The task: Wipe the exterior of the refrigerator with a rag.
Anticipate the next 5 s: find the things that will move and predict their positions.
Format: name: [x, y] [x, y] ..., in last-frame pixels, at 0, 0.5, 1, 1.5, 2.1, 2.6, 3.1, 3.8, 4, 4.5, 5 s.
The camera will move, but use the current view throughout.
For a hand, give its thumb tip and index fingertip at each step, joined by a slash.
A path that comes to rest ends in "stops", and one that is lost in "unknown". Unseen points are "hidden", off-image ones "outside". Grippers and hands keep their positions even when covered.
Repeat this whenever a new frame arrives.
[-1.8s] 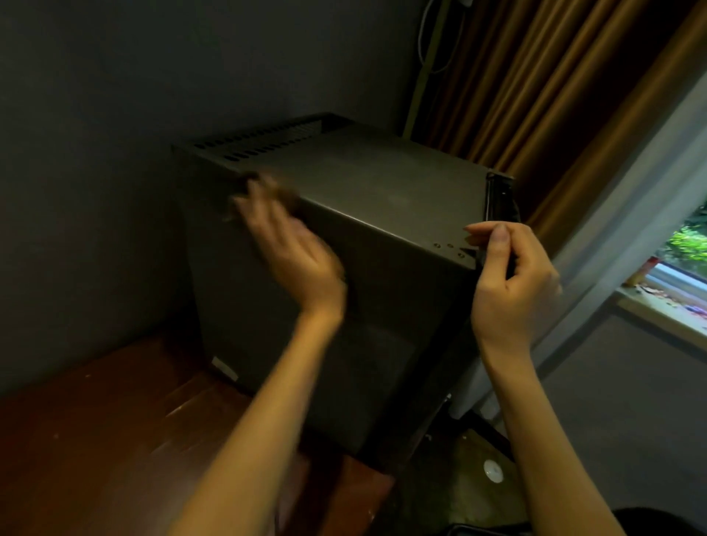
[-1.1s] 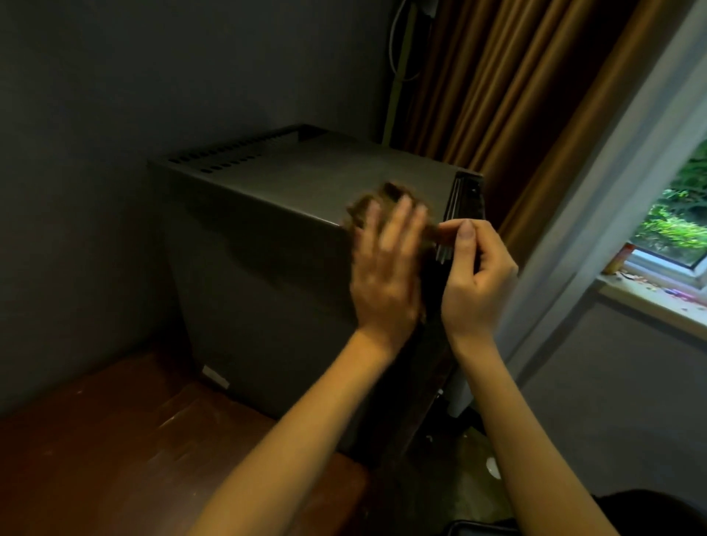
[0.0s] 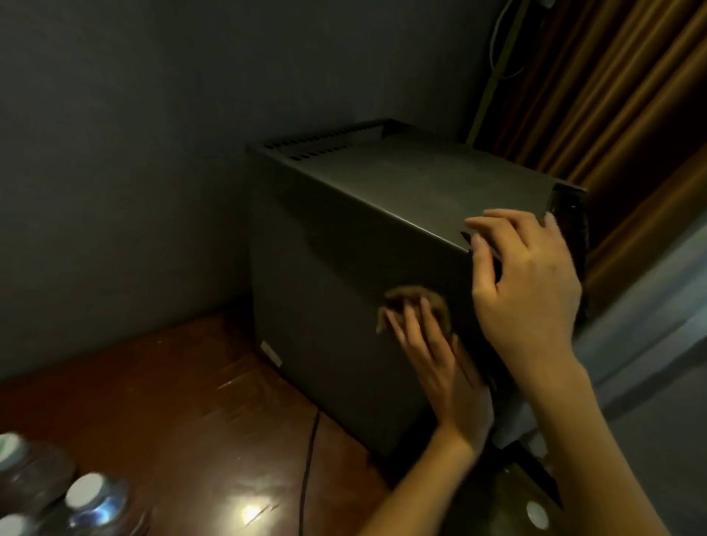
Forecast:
brown rag: [416, 309] [394, 294] [378, 365] [348, 314] [379, 369] [383, 361] [446, 333] [470, 265] [400, 323] [404, 308] [361, 354]
left hand: [456, 333]/[427, 301] [433, 318]/[404, 287] [399, 365]/[370, 349] [363, 322]/[343, 305] [406, 376]/[374, 359] [407, 371]/[378, 351] [457, 359]/[461, 330] [502, 309]/[520, 279] [429, 346]/[411, 311] [426, 336]/[410, 301] [382, 358]/[356, 344]
right hand: [483, 235]/[476, 219] [470, 230]/[462, 213] [473, 227]/[466, 216] [472, 231]/[464, 220] [470, 231]/[463, 219] [469, 231]/[460, 220] [548, 210]/[513, 193] [520, 210]/[495, 191] [529, 209]/[504, 190] [535, 213]/[513, 192] [531, 213]/[515, 192]

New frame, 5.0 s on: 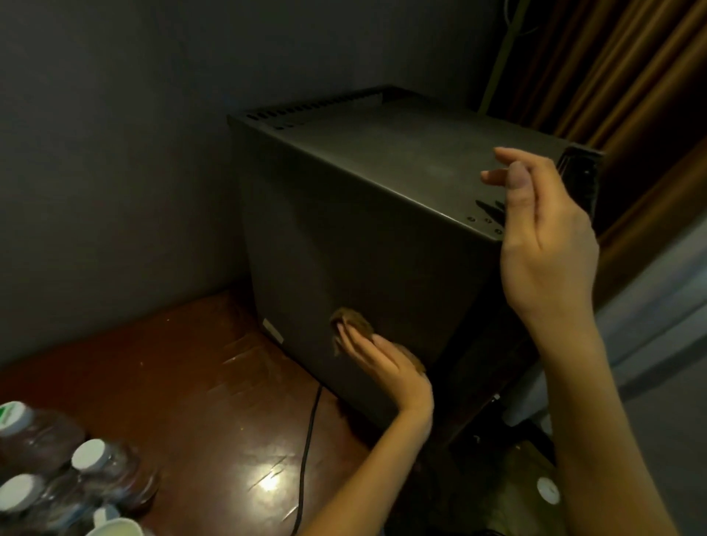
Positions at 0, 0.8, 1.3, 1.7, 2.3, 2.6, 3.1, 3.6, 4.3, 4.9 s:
brown rag: [353, 329] [310, 284] [317, 282] [290, 232] [286, 210] [252, 185] [254, 216] [285, 232] [235, 190] [278, 277]
left hand: [374, 334]/[348, 319] [324, 289]/[306, 282] [328, 288]/[310, 281] [301, 240]/[285, 231] [308, 228]/[285, 205] [265, 198]/[246, 185] [268, 232]/[252, 218] [303, 244]/[277, 222] [251, 202]/[235, 191] [290, 284]/[271, 279]
right hand: [517, 170]/[503, 150] [508, 171]/[498, 146] [503, 171]/[497, 146] [460, 203]/[464, 189] [407, 195]/[420, 173] [403, 192]/[413, 168] stops

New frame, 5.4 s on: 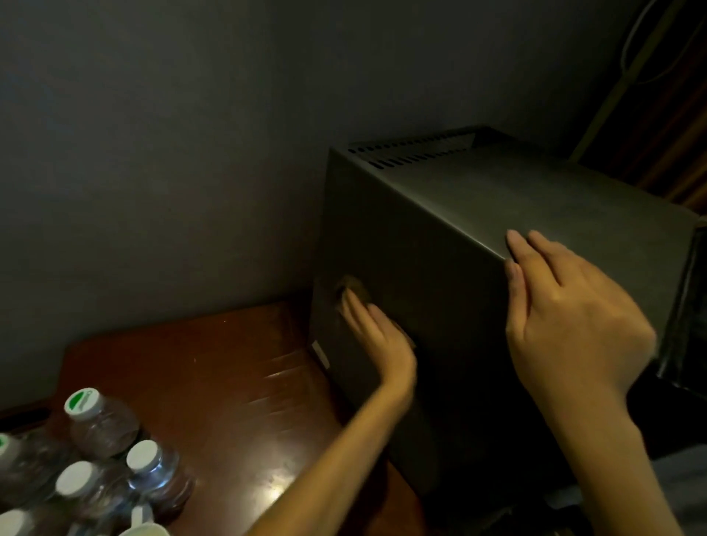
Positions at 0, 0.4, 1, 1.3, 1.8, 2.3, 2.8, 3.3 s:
brown rag: [352, 294] [335, 280] [379, 219] [337, 227] [356, 261] [359, 308] [397, 330] [393, 362]
left hand: [368, 308]/[346, 293] [349, 291]/[331, 279] [406, 245]/[387, 213] [347, 243]/[329, 225] [373, 282]/[349, 266] [372, 320]/[350, 303] [420, 345]/[395, 318] [407, 367]/[380, 345]

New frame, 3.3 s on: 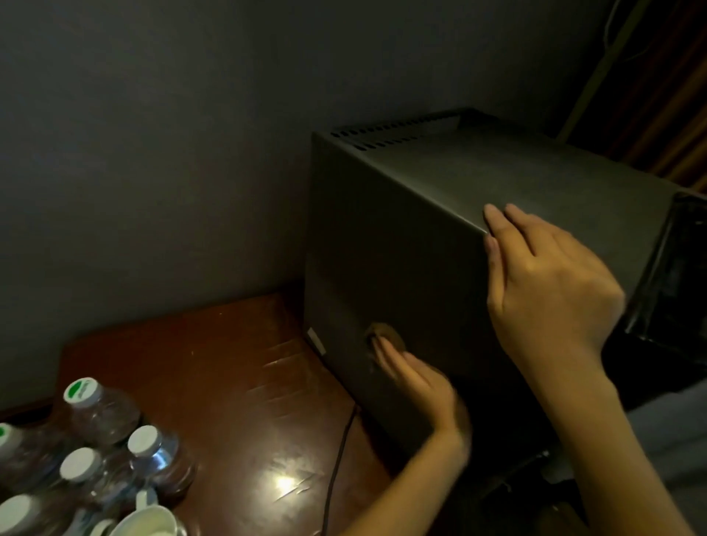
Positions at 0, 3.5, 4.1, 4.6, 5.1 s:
brown rag: [384, 340] [377, 315] [353, 273] [327, 248] [305, 227]
left hand: [398, 345]/[371, 325] [402, 329]/[379, 324] [370, 280]/[355, 271] unknown
right hand: [498, 233]/[506, 205] [499, 231]/[503, 205] [494, 234]/[497, 212] [597, 264]/[571, 235] [611, 264]/[575, 251]

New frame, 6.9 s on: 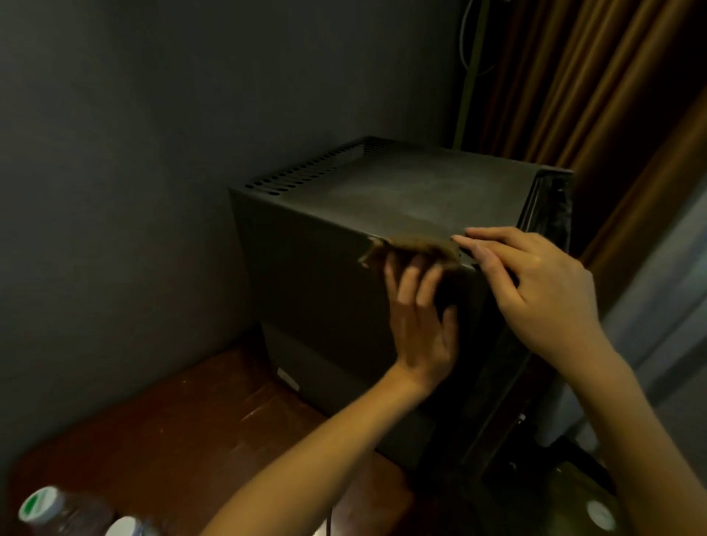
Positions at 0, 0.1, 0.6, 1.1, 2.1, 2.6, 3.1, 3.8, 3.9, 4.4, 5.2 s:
brown rag: [411, 253] [443, 274] [359, 221] [235, 252] [391, 341] [357, 493] [385, 379] [389, 409] [390, 413] [405, 425] hidden
left hand: [450, 292]/[439, 258] [478, 318]/[472, 286] [384, 257]/[378, 223] [258, 255]/[238, 247] [370, 347]/[381, 329] unknown
right hand: [480, 244]/[456, 235] [484, 244]/[456, 234] [489, 244]/[457, 233] [483, 243]/[457, 232] [411, 324]/[392, 308] [349, 513]/[328, 450] [407, 435]/[381, 418] [395, 433]/[360, 414] [410, 451]/[380, 435] [436, 450]/[426, 444] [334, 383]/[324, 377]

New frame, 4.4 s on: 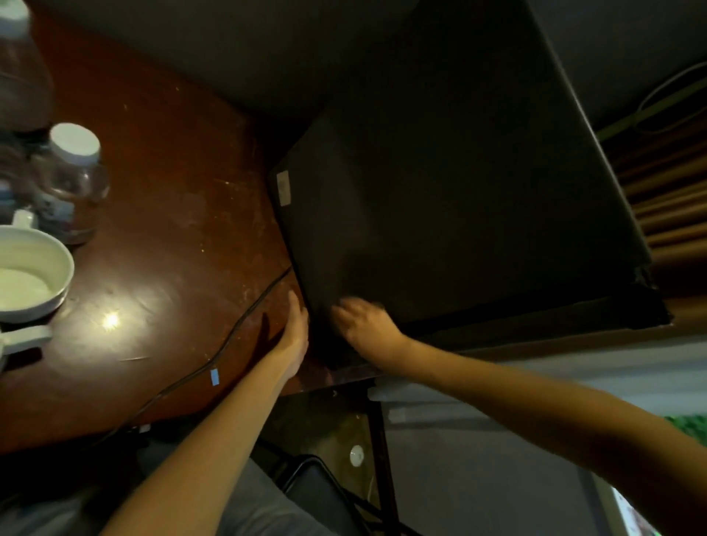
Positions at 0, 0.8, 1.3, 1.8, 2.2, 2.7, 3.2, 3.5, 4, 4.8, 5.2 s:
brown rag: [359, 307] hidden hidden hidden hidden hidden [280, 167] [291, 177] [291, 224] hidden hidden
left hand: [295, 290]/[308, 310] [311, 272]/[309, 279] [294, 246]/[298, 256] [317, 276]/[307, 254] [299, 231]/[295, 206] [290, 242]/[291, 219] [279, 254]/[289, 240] [275, 250]/[282, 234] [259, 253]/[262, 229] [329, 316]/[313, 293] [345, 317]/[322, 306]
right hand: [369, 341]/[361, 332] [346, 226]/[336, 214] [322, 209]/[316, 198] [318, 171]/[308, 140] [321, 120]/[312, 89] [307, 175]/[301, 149] [285, 198]/[275, 177] [297, 203]/[291, 189] [292, 252]/[279, 231] [307, 275]/[296, 277] [307, 256]/[297, 250]

